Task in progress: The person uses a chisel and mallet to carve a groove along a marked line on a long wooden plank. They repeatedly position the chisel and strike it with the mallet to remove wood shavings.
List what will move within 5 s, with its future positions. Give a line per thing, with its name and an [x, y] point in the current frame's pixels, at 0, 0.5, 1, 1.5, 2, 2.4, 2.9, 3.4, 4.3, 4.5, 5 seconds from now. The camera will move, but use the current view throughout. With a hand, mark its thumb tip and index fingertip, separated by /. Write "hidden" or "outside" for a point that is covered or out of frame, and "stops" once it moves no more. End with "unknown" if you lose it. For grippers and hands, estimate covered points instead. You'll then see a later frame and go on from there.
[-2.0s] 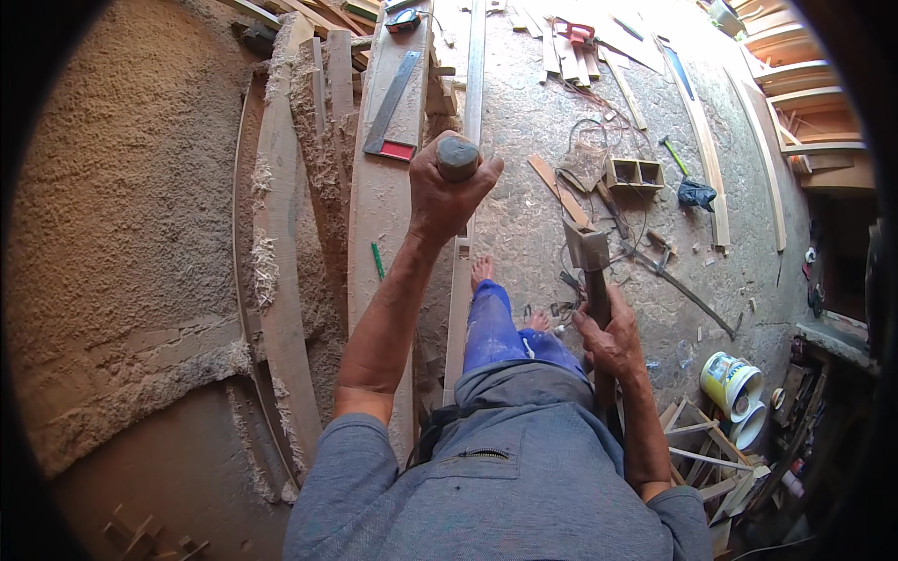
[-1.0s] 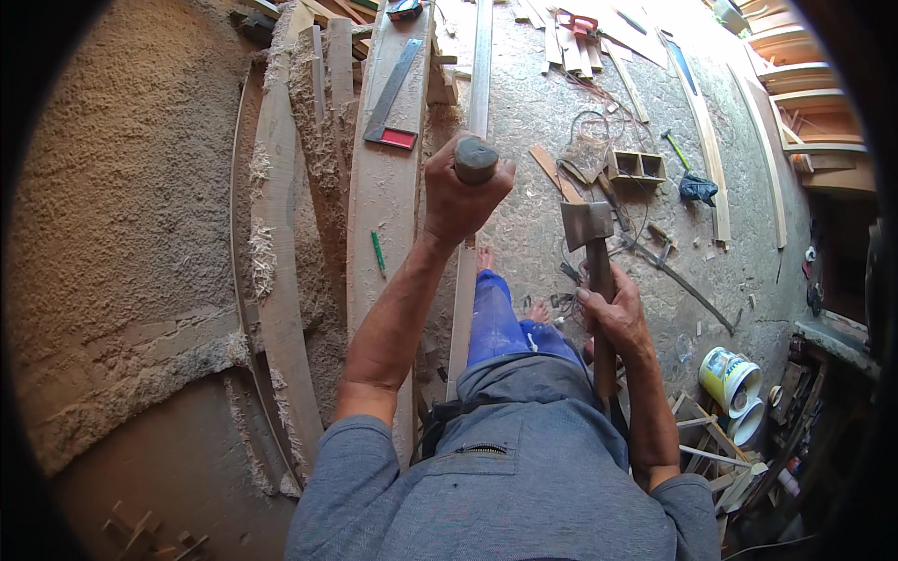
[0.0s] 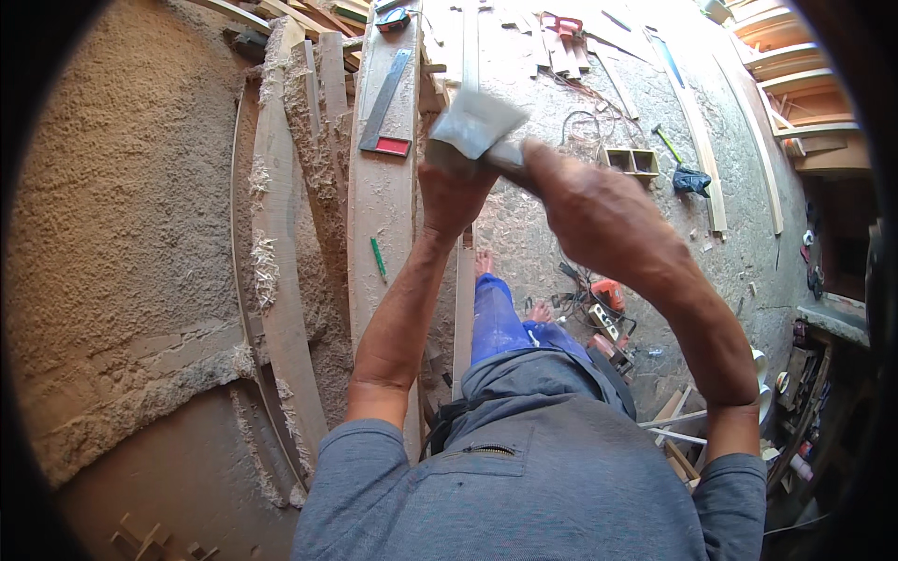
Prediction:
wooden-handled chisel: [452, 168] [461, 135] [461, 127] [462, 129] [479, 178] [470, 150] [460, 123] [464, 120] [464, 151] stops
wooden-handled hatchet: [505, 154] [666, 76] [745, 119] [575, 24] [546, 151] [517, 145] [594, 255] [595, 287] [593, 295] [592, 295] [592, 265]
left hand: [494, 160]/[480, 144] [489, 136]/[477, 137] [491, 129]/[481, 135] [487, 141]/[477, 141] [498, 163]/[486, 159] [497, 151]/[480, 151] [478, 120]/[474, 123] [496, 129]/[487, 131] [497, 152]/[479, 154] stops
right hand: [547, 186]/[543, 142] outside unknown

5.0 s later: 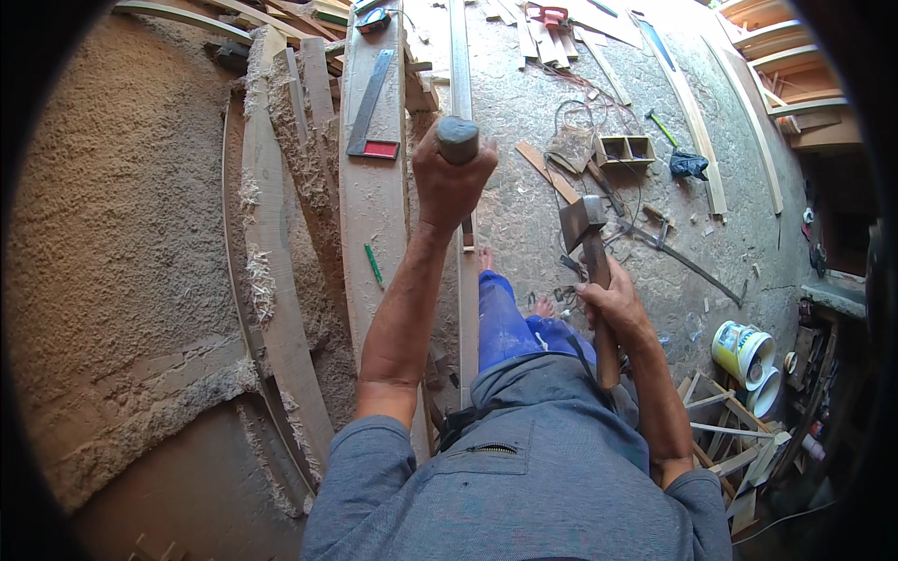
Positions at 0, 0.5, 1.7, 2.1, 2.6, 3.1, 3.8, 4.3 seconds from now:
wooden-handled chisel: [457, 146] [475, 153] [469, 123] [476, 168] [465, 227] [471, 143] [465, 141] [456, 119]
wooden-handled hatchet: [595, 259] [578, 190] [759, 49] [544, 158] [501, 145] [706, 34] [658, 83] [757, 70]
left hand: [489, 147]/[471, 148] [499, 150]/[481, 148] [488, 131]/[474, 131] [503, 163]/[494, 153] [492, 154]/[477, 152] [497, 147]/[485, 155] [488, 142]/[475, 136] [477, 119]/[468, 121]
right hand: [579, 287]/[585, 262] [567, 241]/[580, 171] unknown

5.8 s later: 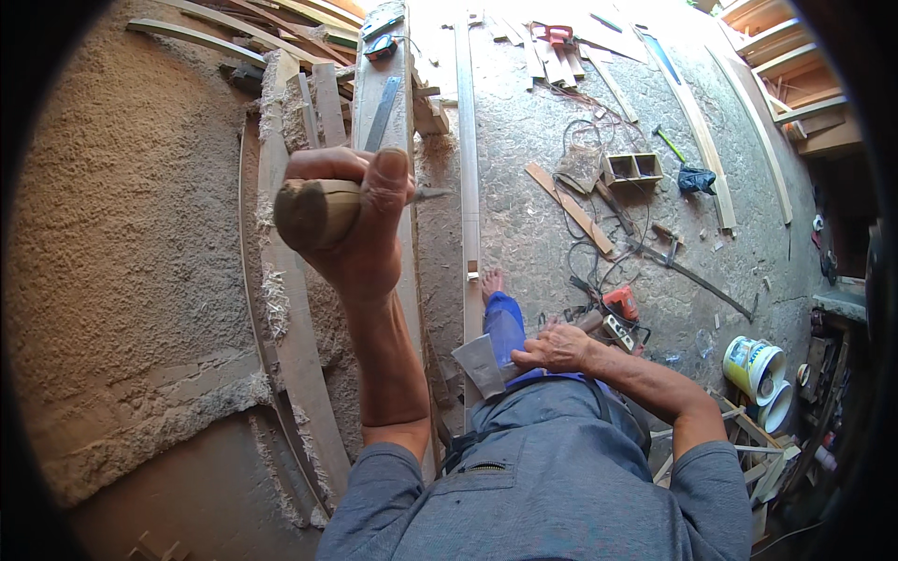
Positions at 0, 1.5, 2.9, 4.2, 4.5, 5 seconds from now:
wooden-handled chisel: [351, 206] [436, 246] [455, 290] [415, 259] [411, 254] [445, 247]
wooden-handled hatchet: [508, 365] [592, 292] [535, 281] [602, 302] [599, 296] [580, 290]
left hand: [394, 158]/[363, 166] [472, 238]/[457, 242] [486, 281]/[473, 285] [450, 237]/[432, 243] [445, 234]/[428, 242] [482, 240]/[465, 240]
right hand: [533, 357]/[521, 353] [573, 323]/[580, 295] [533, 322]/[544, 275] [580, 322]/[590, 296] [579, 318]/[589, 294] [563, 323]/[575, 280]

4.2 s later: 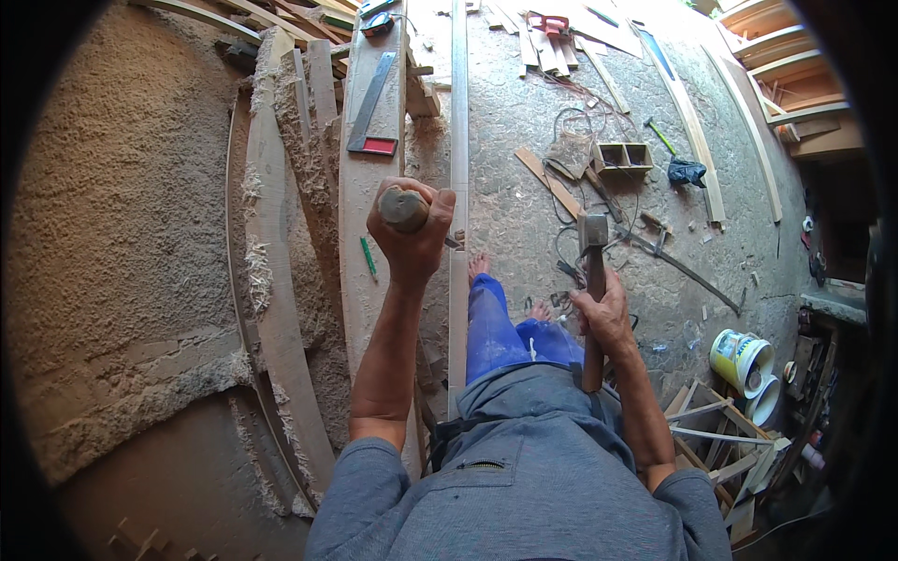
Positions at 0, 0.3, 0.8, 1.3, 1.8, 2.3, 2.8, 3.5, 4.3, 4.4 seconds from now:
wooden-handled chisel: [407, 213] [404, 209] [438, 204] [442, 212] [446, 219] [451, 227] [453, 159] [464, 149] [463, 159] [480, 168]
wooden-handled hatchet: [595, 273] [593, 268] [574, 257] [507, 246] [501, 255] [598, 272] [594, 284] stops
left hand: [444, 192]/[425, 197] [439, 190]/[422, 197] [476, 199]/[459, 197] [492, 224]/[483, 212] [493, 232]/[482, 222] [488, 226]/[469, 235] [488, 152]/[472, 156] [502, 145]/[483, 150] [498, 154]/[478, 157] [505, 159]/[485, 159]
right hand: [573, 293]/[583, 268] [572, 288]/[582, 267] [556, 290]/[569, 248] [540, 282]/[526, 236] [553, 299]/[537, 260] [580, 314]/[593, 266] [579, 314]/[587, 286] stops

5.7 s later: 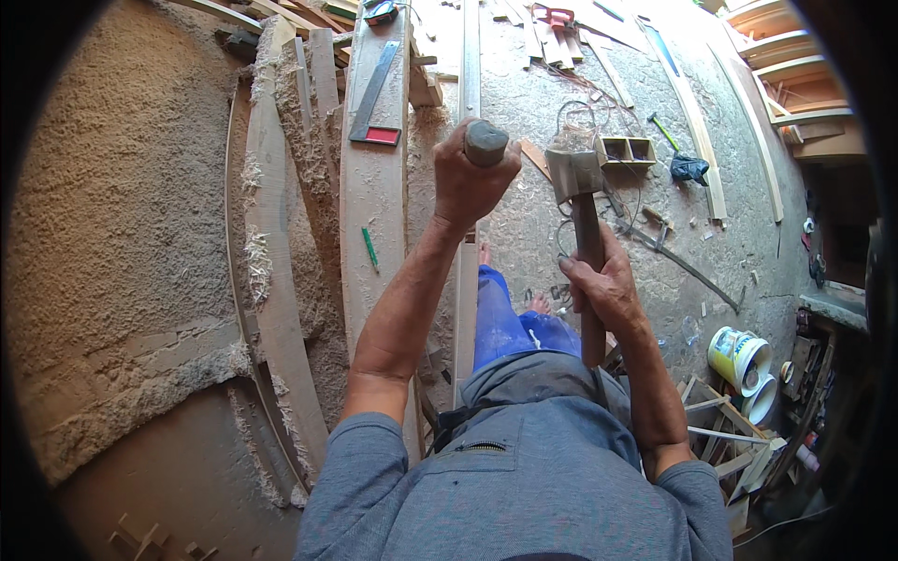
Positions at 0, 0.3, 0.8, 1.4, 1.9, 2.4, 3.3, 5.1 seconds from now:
wooden-handled chisel: [484, 149] [467, 146] [467, 145] [468, 123] [457, 114] [482, 175] [473, 128] [460, 144]
wooden-handled hatchet: [585, 224] [568, 194] [545, 101] [721, 91] [755, 28] [556, 164] hidden [608, 216]
left hand: [514, 148]/[497, 146] [499, 144]/[480, 143] [498, 143]/[481, 136] [494, 123]/[486, 128] [497, 116]/[480, 121] [510, 159]/[494, 148] [500, 130]/[486, 136] [470, 115]/[468, 122]
right hand: [563, 265]/[574, 220] [562, 243]/[578, 179] [568, 168]/[562, 90] outside [693, 36]/outside [584, 220]/[572, 139] unknown

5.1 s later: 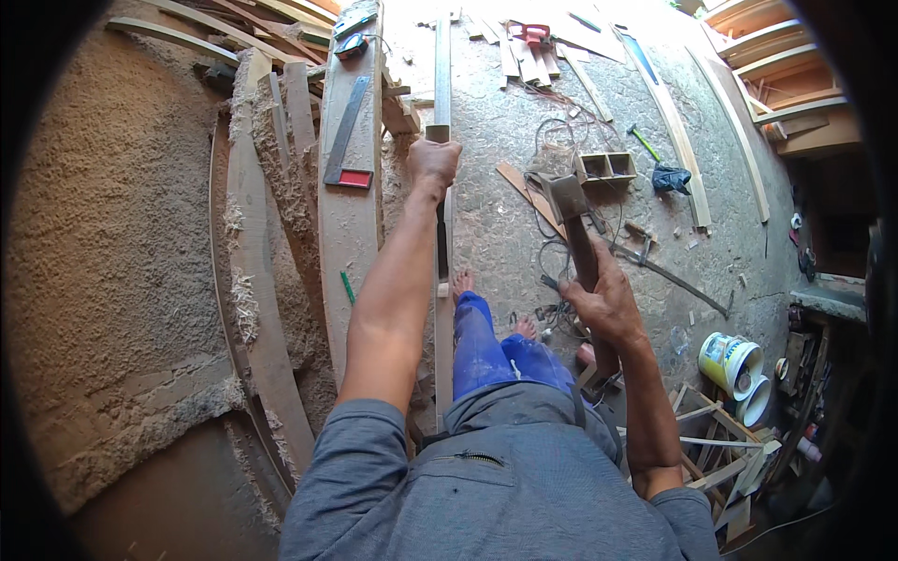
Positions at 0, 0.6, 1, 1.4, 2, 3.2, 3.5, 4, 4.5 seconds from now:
wooden-handled chisel: [439, 175] [405, 266] [356, 236] [405, 266] [410, 224] [442, 263] [450, 263] [451, 278] [432, 202]
wooden-handled hatchet: [581, 250] [599, 311] [584, 319] [572, 313] [563, 316] [560, 322] [538, 265] [572, 305] [581, 311]
left hand: [449, 145]/[447, 153] [466, 269]/[442, 249] [393, 204]/[382, 211] [447, 251]/[438, 244] [442, 208]/[429, 214] [470, 260]/[455, 254] [479, 257]/[464, 250] [485, 262]/[470, 273] [488, 182]/[456, 188]
right hand: [564, 287]/[578, 236] [587, 339]/[600, 301] [573, 349]/[585, 312] [562, 342]/[579, 300] [554, 351]/[567, 308] [549, 367]/[584, 292] [555, 313]/[545, 264] [548, 345]/[568, 295] [563, 341]/[575, 304]

